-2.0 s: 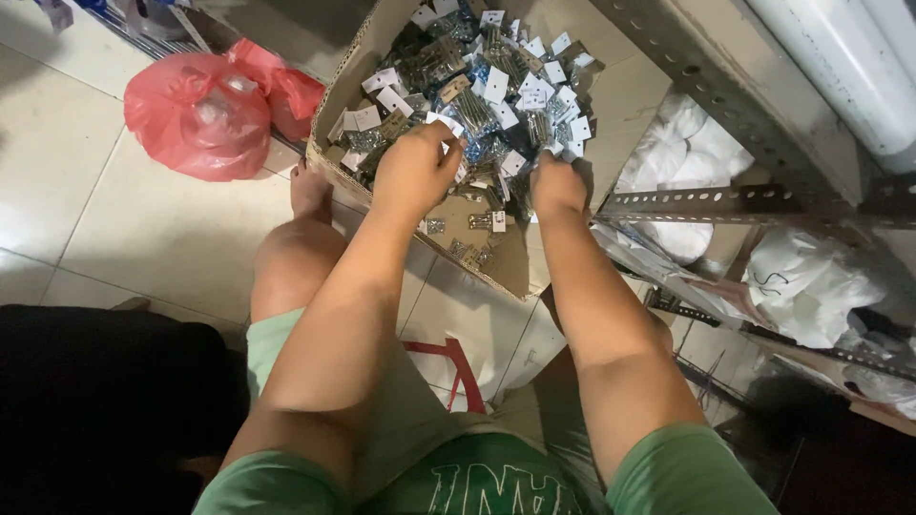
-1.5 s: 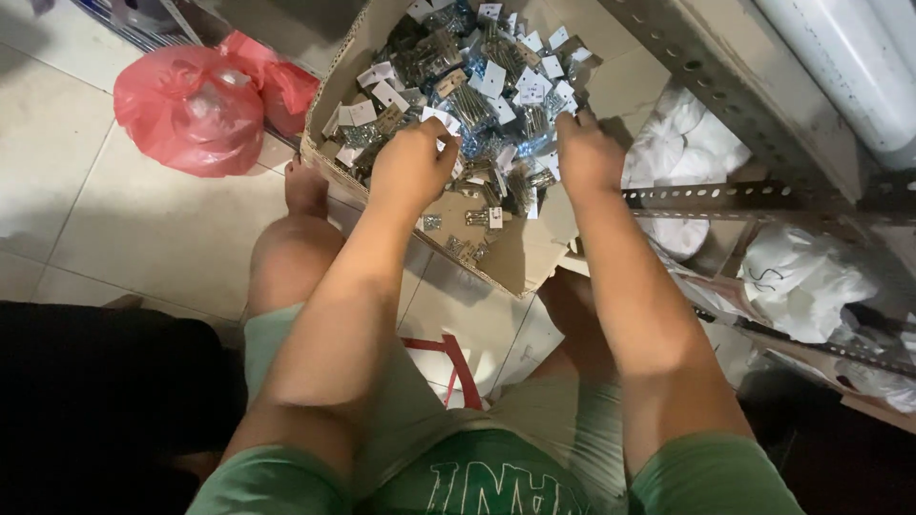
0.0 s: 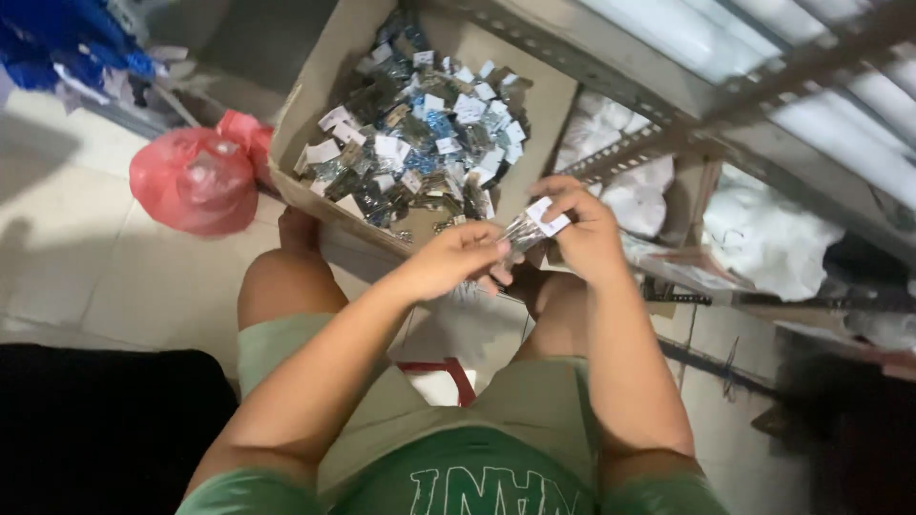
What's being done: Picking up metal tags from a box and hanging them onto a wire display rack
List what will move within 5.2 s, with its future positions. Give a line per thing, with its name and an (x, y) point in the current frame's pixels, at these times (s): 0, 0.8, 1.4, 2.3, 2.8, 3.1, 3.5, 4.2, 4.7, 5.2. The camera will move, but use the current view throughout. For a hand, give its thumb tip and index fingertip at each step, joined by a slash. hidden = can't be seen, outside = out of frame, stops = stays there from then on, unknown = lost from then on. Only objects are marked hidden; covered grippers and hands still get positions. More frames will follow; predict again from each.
packet of metal fasteners with white label: (532, 226) (541, 286) (513, 253) hidden hidden hidden hidden hidden hidden hidden
left hand: (505, 238)/(510, 236) (537, 319)/(525, 303) (474, 233)/(465, 225) (390, 136)/(414, 158) (397, 141)/(416, 165) (402, 140)/(409, 168) (409, 142)/(416, 171) (433, 181)/(433, 201) (449, 238)/(439, 242) (454, 244)/(448, 248)
right hand: (534, 211)/(545, 218) (546, 291)/(554, 288) (508, 251)/(514, 241) (463, 137)/(483, 136) (447, 110)/(465, 110) (392, 57)/(392, 75) (383, 89)/(400, 79) (390, 90)/(403, 76) (391, 159)/(385, 141) (411, 143)/(399, 132)

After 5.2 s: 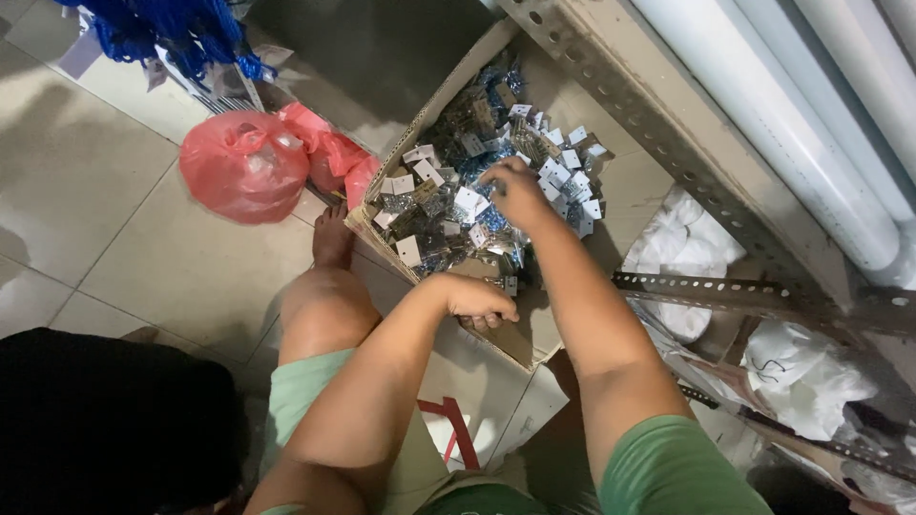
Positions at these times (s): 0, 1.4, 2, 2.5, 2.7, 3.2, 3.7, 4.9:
packet of long screws with white handwritten label: hidden hidden (491, 199) (528, 243) (533, 242) (534, 248) (531, 254) (496, 281)
left hand: (518, 322)/(509, 323) (506, 347)/(481, 349) (527, 292)/(513, 298) (515, 249)/(507, 237) (524, 252)/(514, 237) (526, 258)/(519, 247) (522, 260)/(517, 251) (508, 232)/(494, 222)
right hand: (492, 196)/(484, 184) (397, 225)/(397, 219) (515, 190)/(522, 177) (530, 272)/(540, 267) (523, 275)/(534, 266) (525, 271)/(529, 265) (522, 270)/(528, 263) (557, 327)/(559, 317)

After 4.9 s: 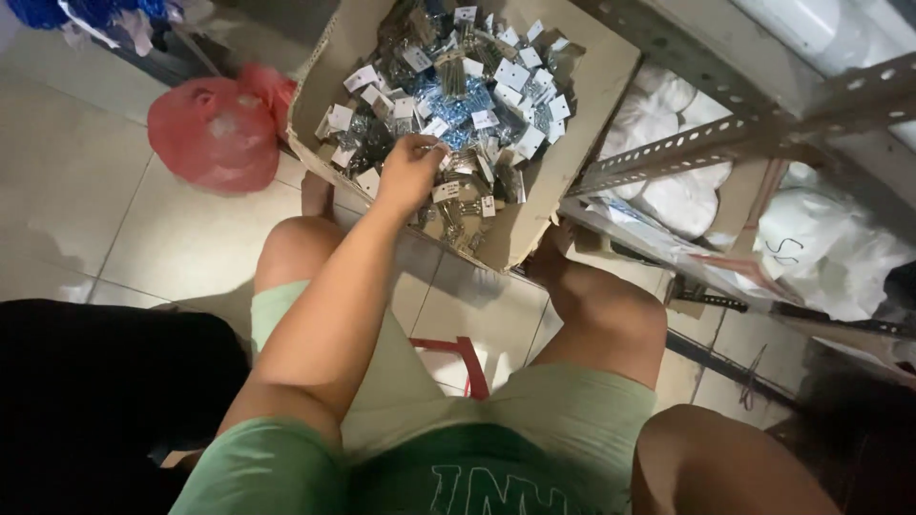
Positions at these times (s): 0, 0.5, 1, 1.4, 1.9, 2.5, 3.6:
packet of long screws with brown label: (511, 182) (511, 182) (511, 182) (509, 166) (479, 183) (483, 181) (490, 168)
left hand: (445, 145)/(435, 140) (448, 143)/(440, 138) (449, 142)/(447, 144) (445, 143)/(445, 153) (471, 155)/(476, 155) (454, 132)/(474, 147) (464, 151)/(472, 152)
right hand: (501, 230)/(503, 220) (527, 214)/(527, 206) (511, 177)/(515, 171) (513, 172)/(526, 160) (490, 193)/(484, 181) (487, 198)/(492, 183) (495, 188)/(503, 187)

